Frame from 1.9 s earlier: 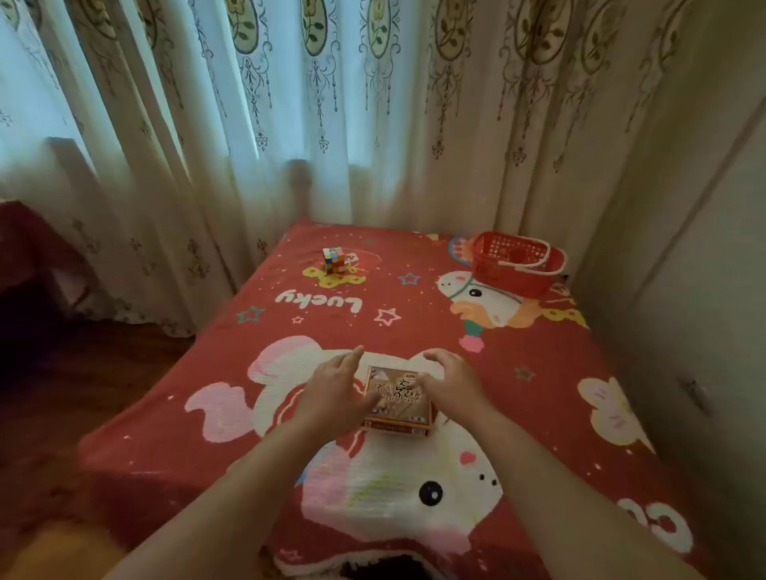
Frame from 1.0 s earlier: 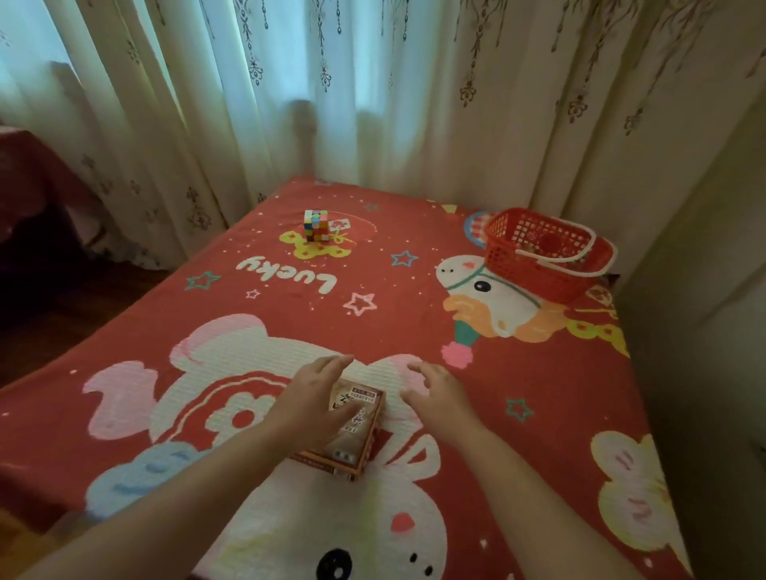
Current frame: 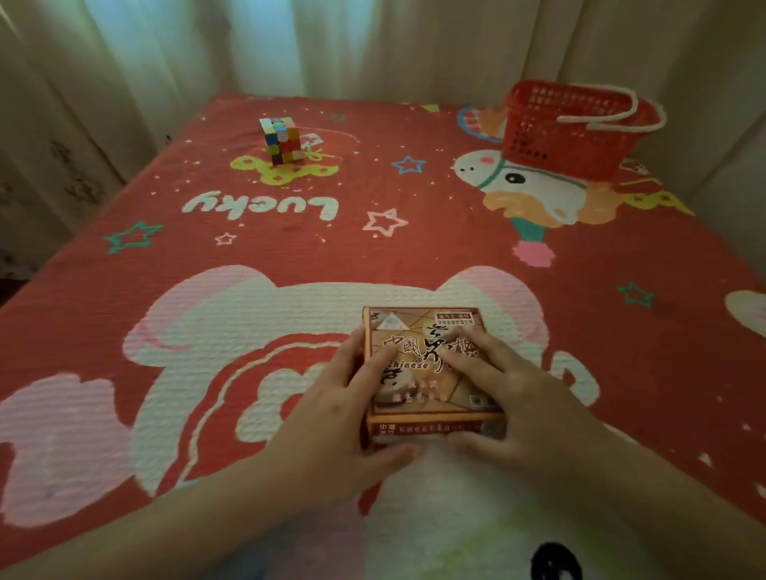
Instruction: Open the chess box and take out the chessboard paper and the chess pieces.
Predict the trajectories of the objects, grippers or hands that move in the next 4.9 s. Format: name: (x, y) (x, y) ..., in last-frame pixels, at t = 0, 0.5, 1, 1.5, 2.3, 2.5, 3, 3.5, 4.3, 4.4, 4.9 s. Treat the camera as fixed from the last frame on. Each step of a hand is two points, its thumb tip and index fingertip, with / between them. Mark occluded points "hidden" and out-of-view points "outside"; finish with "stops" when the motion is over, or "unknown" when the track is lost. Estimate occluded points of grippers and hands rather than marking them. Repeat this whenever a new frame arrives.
orange printed chess box lid: (429, 368) (378, 293) (374, 288) (373, 197) (369, 208) (364, 213) stops
white cardboard chess box tray: (433, 437) (385, 334) (384, 329) (386, 304) (386, 304) (386, 304) (380, 308) (327, 303) (194, 306) stops
white chessboard paper with red grid: hidden hidden hidden (363, 295) (363, 295) (363, 295) (368, 293) (400, 283) (394, 292) (396, 291) (408, 307)
bunch of round wooden chess pieces: hidden hidden hidden (405, 307) (405, 307) (405, 307) (405, 316) (322, 299) (199, 296) stops
left hand: (430, 471)/(400, 335) (376, 345)/(354, 272) (371, 334)/(351, 258) (360, 223)/(346, 181) (342, 215)/(338, 201) (328, 227)/(334, 228) (330, 269)/(326, 285) (290, 274)/(281, 288) (270, 227)/(276, 227) (333, 246)/(342, 237) (377, 294)/(386, 279)
right hand: (443, 451)/(426, 343) (368, 346)/(380, 281) (367, 341)/(383, 271) (380, 228)/(393, 187) (395, 216)/(393, 196) (361, 250)/(369, 250) (372, 267)/(373, 270) (406, 256)/(396, 249) (397, 268)/(389, 262) (397, 267)/(389, 263) (405, 276)/(395, 273)

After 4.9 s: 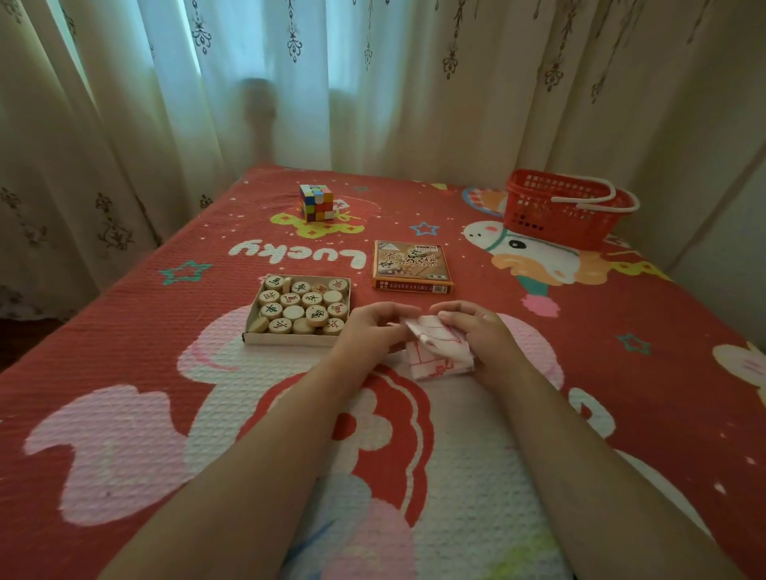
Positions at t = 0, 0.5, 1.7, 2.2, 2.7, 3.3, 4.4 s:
white chessboard paper with red grid: (437, 347) (420, 326) (439, 311) (451, 303) (459, 311) (441, 322) (469, 313)
left hand: (414, 330)/(423, 316) (405, 309)/(392, 301) (400, 309)/(385, 283) (478, 351)/(442, 324) (424, 302)/(423, 317) (359, 306)/(342, 267) (391, 312)/(349, 250)
right hand: (437, 317)/(429, 313) (434, 330)/(422, 316) (476, 308)/(480, 307) (466, 307)/(471, 308) (469, 296)/(460, 299) (512, 314)/(511, 329) (581, 321)/(549, 296)

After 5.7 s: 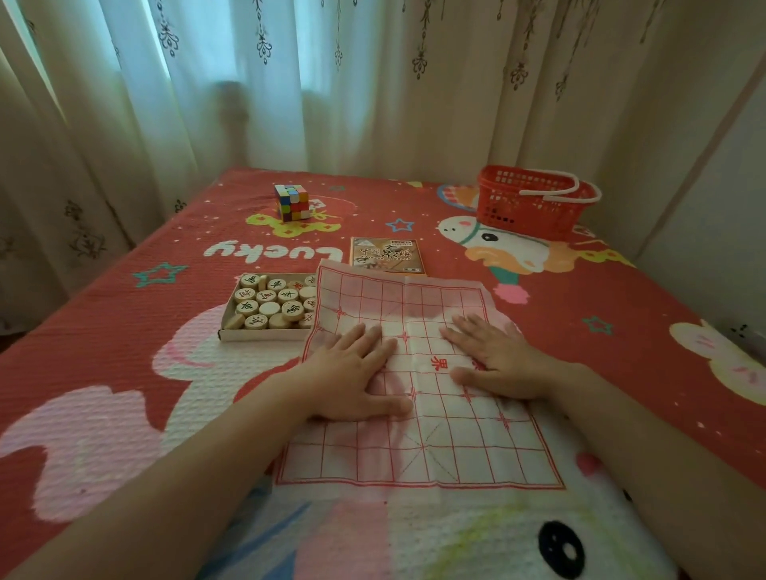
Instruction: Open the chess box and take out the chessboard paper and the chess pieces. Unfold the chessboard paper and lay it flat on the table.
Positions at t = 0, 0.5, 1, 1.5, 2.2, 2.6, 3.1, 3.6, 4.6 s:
white cardboard chess box tray: (270, 306) (270, 306) (278, 306) (276, 301) (269, 274) (266, 257) (259, 266) (258, 260) (290, 257)
white chessboard paper with red grid: (415, 374) (425, 363) (425, 341) stops
bunch of round wooden chess pieces: (273, 301) (273, 301) (273, 299) (267, 294) (261, 277) (259, 283) (257, 307) (266, 321) (266, 321)
left hand: (406, 406)/(397, 333) (425, 373)/(408, 320) (227, 297)/(228, 307) (225, 298)/(234, 298) (221, 284)/(232, 277) (224, 252)/(234, 257) (196, 252)/(228, 255) (194, 252)/(224, 255) (266, 288)/(261, 285)
right hand: (456, 372)/(439, 324) (404, 329)/(402, 303) (387, 288)/(384, 286) (339, 303)/(330, 310) (321, 273)/(317, 271) (316, 258)/(307, 254) (309, 267)/(294, 257) (296, 271)/(291, 266) (308, 254)/(318, 258)

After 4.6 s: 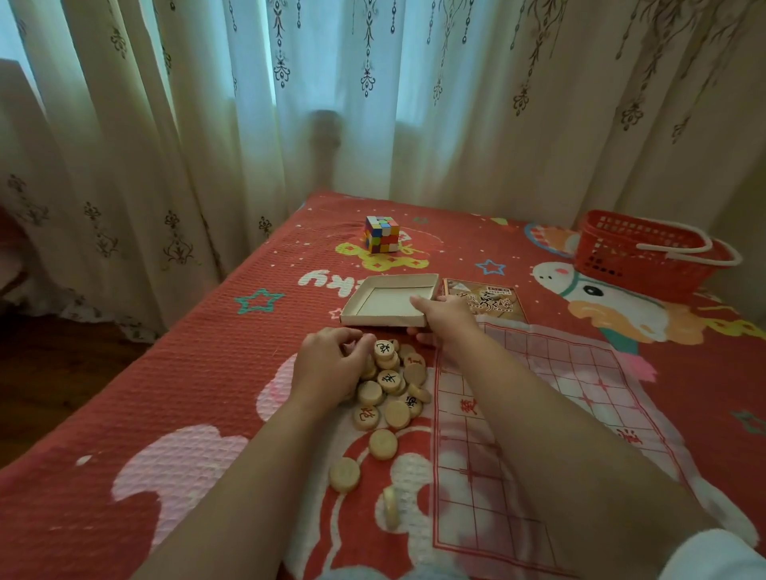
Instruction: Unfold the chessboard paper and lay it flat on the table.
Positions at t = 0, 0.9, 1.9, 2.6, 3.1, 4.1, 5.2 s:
bunch of round wooden chess pieces: (388, 385) (371, 388) (375, 410) stops
left hand: (370, 334)/(360, 328) (335, 328)/(315, 307) (353, 337)/(351, 327) (338, 322)/(342, 322) (378, 353)/(380, 355) (360, 341)/(355, 340) (362, 390)/(361, 378)
right hand: (409, 297)/(416, 302) (377, 401)/(370, 354) (393, 342)/(388, 342) (399, 380)/(387, 373) (404, 370)/(394, 356) (417, 385)/(420, 379) (371, 392)/(360, 391)

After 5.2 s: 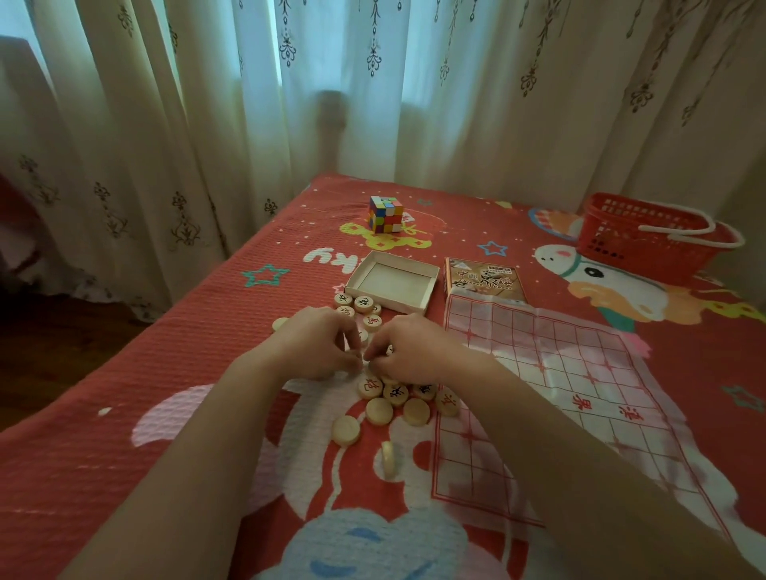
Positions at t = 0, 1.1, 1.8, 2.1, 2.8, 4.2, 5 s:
round wooden chess piece: (346, 431) (346, 431) (346, 431) (346, 431) (346, 431) (346, 431) (335, 402)
left hand: (362, 358)/(361, 347) (344, 325)/(341, 325) (305, 337)/(312, 324) (323, 318)/(311, 330) (284, 331)/(284, 318) (299, 339)/(291, 339) (357, 404)/(345, 409)
right hand: (370, 359)/(360, 359) (373, 344)/(359, 348) (374, 346)/(357, 347) (369, 342)/(352, 347) (357, 417)/(340, 406) (420, 377)/(403, 374) (406, 387)/(402, 384)

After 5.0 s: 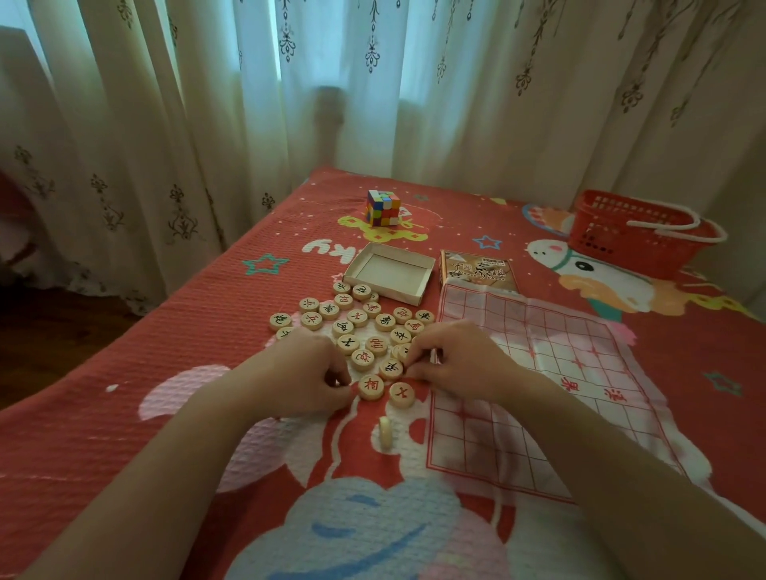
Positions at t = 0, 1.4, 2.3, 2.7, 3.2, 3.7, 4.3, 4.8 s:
round wooden chess piece: (402, 393) (402, 393) (402, 393) (387, 372) (346, 375) hidden hidden hidden
left hand: (359, 383)/(346, 389) (402, 414)/(413, 393) (397, 383)/(397, 368) (402, 373)/(411, 354) (356, 383)/(361, 370) (369, 352)/(376, 340) (376, 314)/(382, 310) (375, 330)/(379, 327)
right hand: (405, 368)/(401, 365) (395, 333)/(391, 320) (394, 354)/(387, 341) (444, 357)/(431, 358) (437, 392)/(428, 369) (420, 359)/(411, 344) (417, 338)/(404, 332) (396, 343)/(387, 338)

